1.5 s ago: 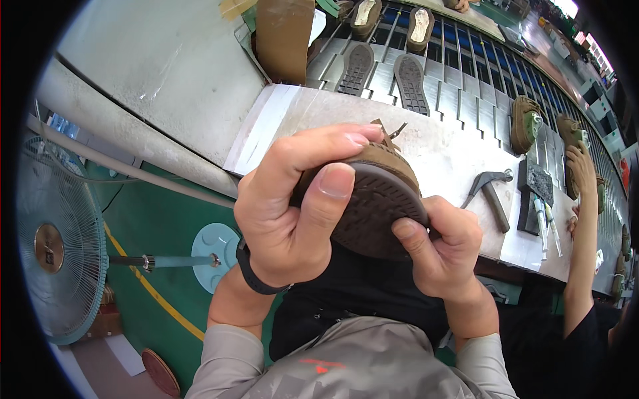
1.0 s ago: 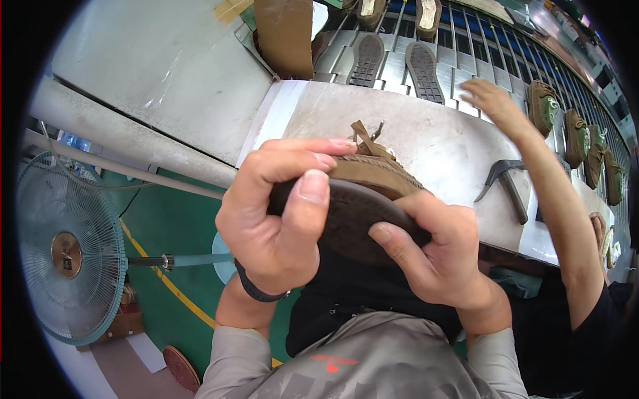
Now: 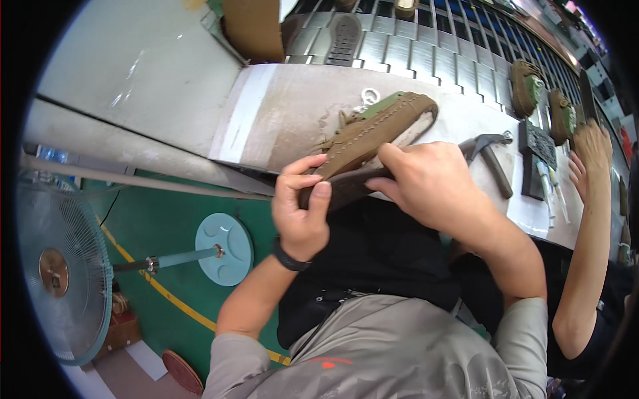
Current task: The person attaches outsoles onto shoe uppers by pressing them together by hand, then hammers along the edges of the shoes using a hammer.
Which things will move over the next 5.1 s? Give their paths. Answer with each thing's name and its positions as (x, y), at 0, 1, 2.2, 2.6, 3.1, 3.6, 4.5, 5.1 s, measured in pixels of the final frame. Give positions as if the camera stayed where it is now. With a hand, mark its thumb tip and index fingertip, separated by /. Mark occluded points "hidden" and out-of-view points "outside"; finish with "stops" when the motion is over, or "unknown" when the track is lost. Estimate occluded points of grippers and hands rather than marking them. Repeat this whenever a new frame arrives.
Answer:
brown moccasin upper on green last: (374, 132) (345, 65) (391, 86) (398, 90) (368, 103) (361, 112) (347, 119) (343, 121)
dark brown rubber outsole: (349, 187) (392, 122) (422, 112) (430, 103) (404, 86) (394, 92) (379, 97) (373, 99)
left hand: (319, 171)/(308, 168) (379, 72)/(343, 7) (435, 162)/(407, 29) (445, 131)/(407, 33) outside/(399, 6) outside/(391, 10) outside/(363, 10) outside/(348, 8)
right hand: (385, 179)/(403, 166) (346, 169)/(419, 121) (387, 152)/(420, 107) (382, 159)/(420, 112) (389, 103)/(410, 40) (385, 104)/(393, 46) (377, 107)/(366, 54) (372, 115)/(359, 66)

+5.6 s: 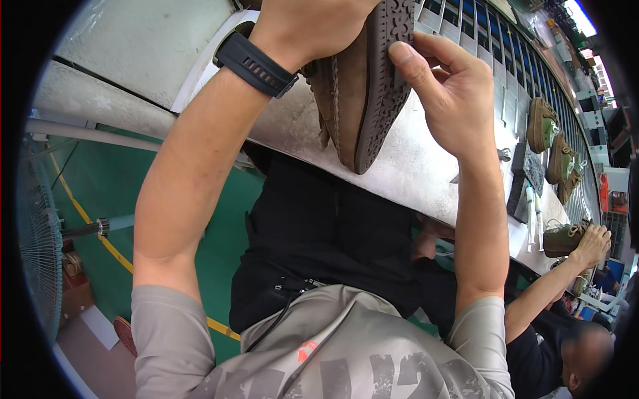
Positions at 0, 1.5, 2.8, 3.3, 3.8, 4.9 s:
brown moccasin upper on green last: (342, 90) (337, 104) (336, 107) (347, 108) (365, 109) (397, 56)
dark brown rubber outsole: (386, 85) (376, 103) (373, 98) (381, 96) (401, 87) (387, 109)
left hand: outside outside outside outside outside (395, 148)/outside
right hand: (390, 49)/(401, 36) (359, 166)/(395, 69) (353, 146)/(376, 76) (361, 146)/(391, 64) (378, 97)/(397, 52) (374, 134)/(431, 89)

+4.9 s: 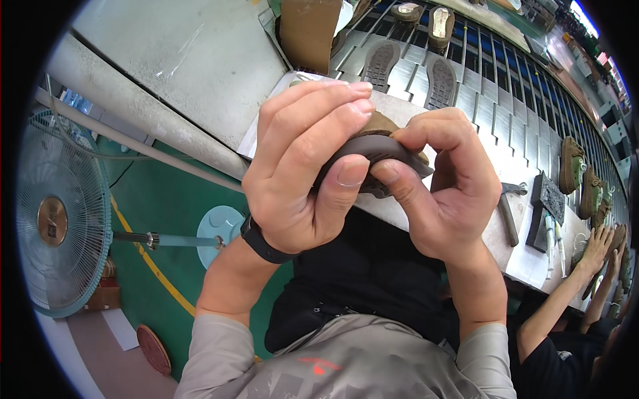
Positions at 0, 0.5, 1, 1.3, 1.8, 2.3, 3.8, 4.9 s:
brown moccasin upper on green last: (377, 126) (381, 131) (342, 178) (338, 175) (312, 184) (363, 166) (398, 171) (399, 162)
dark brown rubber outsole: (374, 155) (376, 160) (330, 214) (319, 214) (317, 218) (357, 192) (414, 179) (415, 172)
left hand: (375, 173)/(362, 99) (381, 171)/(371, 114) (329, 266)/(331, 149) (334, 232)/(325, 178) (298, 223)/(288, 200) (357, 198)/(350, 166) (401, 201)/(401, 133) (396, 205)/(397, 134)
right hand: (374, 170)/(405, 140) (370, 168)/(407, 146) (343, 213)/(373, 188) (340, 223)/(355, 199) (346, 219)/(355, 188) (378, 189)/(382, 179) (456, 101)/(444, 100) (446, 98)/(437, 113)

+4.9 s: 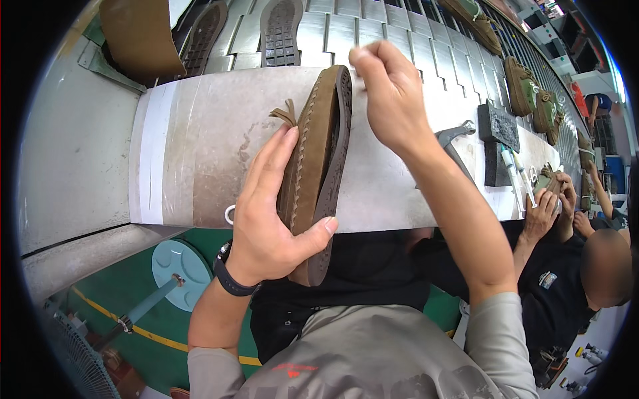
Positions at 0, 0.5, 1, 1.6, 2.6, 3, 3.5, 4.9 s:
brown moccasin upper on green last: (310, 165) (309, 168) (306, 174) (309, 172) (308, 176) (314, 170) (317, 172) (329, 179)
dark brown rubber outsole: (334, 170) (333, 173) (328, 178) (331, 181) (328, 192) (334, 180) (335, 181) (348, 183)
cobbler's hammer: (452, 146) (452, 146) (452, 146) (452, 146) (452, 146) (452, 146) (452, 146) (455, 247)
left hand: (325, 218)/(294, 128) (327, 213)/(293, 125) (327, 209)/(291, 124) (323, 204)/(289, 124) (335, 210)/(293, 127) (337, 208)/(292, 125) (336, 208)/(293, 124) (324, 186)/(294, 141)
right hand: (351, 50)/(341, 70) (299, 53)/(314, 71) (308, 60)/(312, 60) (303, 82)/(323, 52) (315, 90)/(333, 58) (331, 143)/(347, 74) (327, 152)/(350, 95) (400, 265)/(406, 229)

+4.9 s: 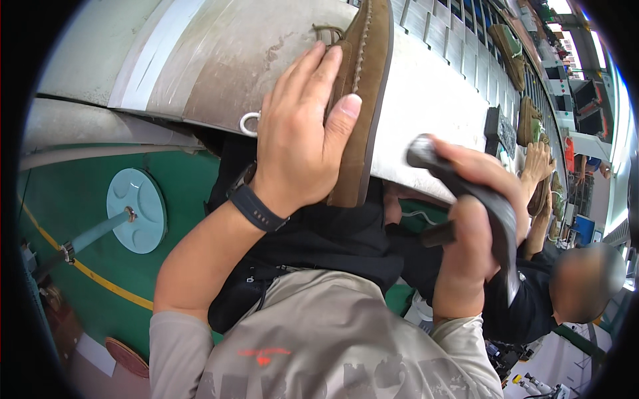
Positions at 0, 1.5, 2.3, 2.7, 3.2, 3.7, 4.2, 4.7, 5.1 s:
brown moccasin upper on green last: (359, 95) (489, 40) (517, 200) (485, 281) (383, 146) (380, 149) (379, 148) (361, 147) (351, 140)
dark brown rubber outsole: (378, 105) (508, 57) (536, 204) (505, 279) (406, 160) (400, 164) (401, 161) (392, 154) (383, 152)
cobbler's hammer: (469, 199) (510, 142) (601, 294) (569, 342) (465, 270) (460, 287) (490, 243) (498, 213) (490, 160)
right hand: (431, 191)/(442, 154) (507, 114)/(488, 90) (579, 312)/(588, 239) (535, 360)/(556, 305) (465, 259)/(456, 237) (431, 278)/(437, 257) (458, 241)/(453, 223) (501, 186)/(479, 183) (491, 132)/(468, 127)

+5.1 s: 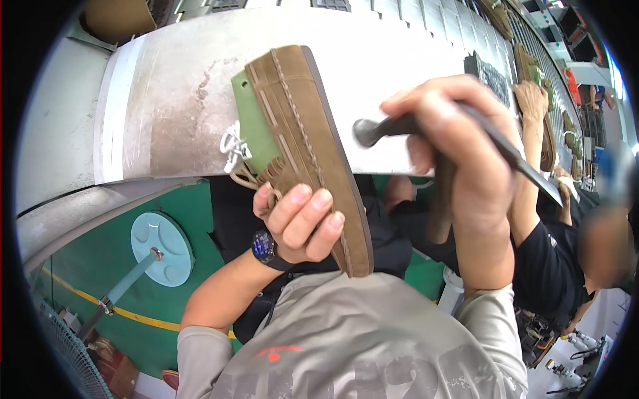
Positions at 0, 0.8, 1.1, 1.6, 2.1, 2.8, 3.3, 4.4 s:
brown moccasin upper on green last: (302, 150) (303, 152) (308, 150) (305, 145) (309, 159) (359, 189) (234, 39) (419, 11)
dark brown rubber outsole: (340, 152) (335, 158) (338, 161) (334, 150) (344, 159) (486, 235) (438, 71) hidden
cobbler's hammer: (439, 140) (407, 295) (403, 266) (393, 280) (406, 98) (615, 297) (490, 155) (423, 89)
left hand: (349, 208)/(335, 217) (322, 209)/(324, 212) (332, 208)/(330, 206) (338, 220)/(341, 211) (317, 150)/(242, 74) (392, 279)/(553, 147) unknown
right hand: (441, 98)/(412, 100) (391, 291)/(387, 263) (449, 227)/(420, 219) (377, 283)/(373, 247) (391, 50)/(369, 57) (607, 214)/(597, 203) (451, 133)/(448, 98) (414, 118)/(419, 92)

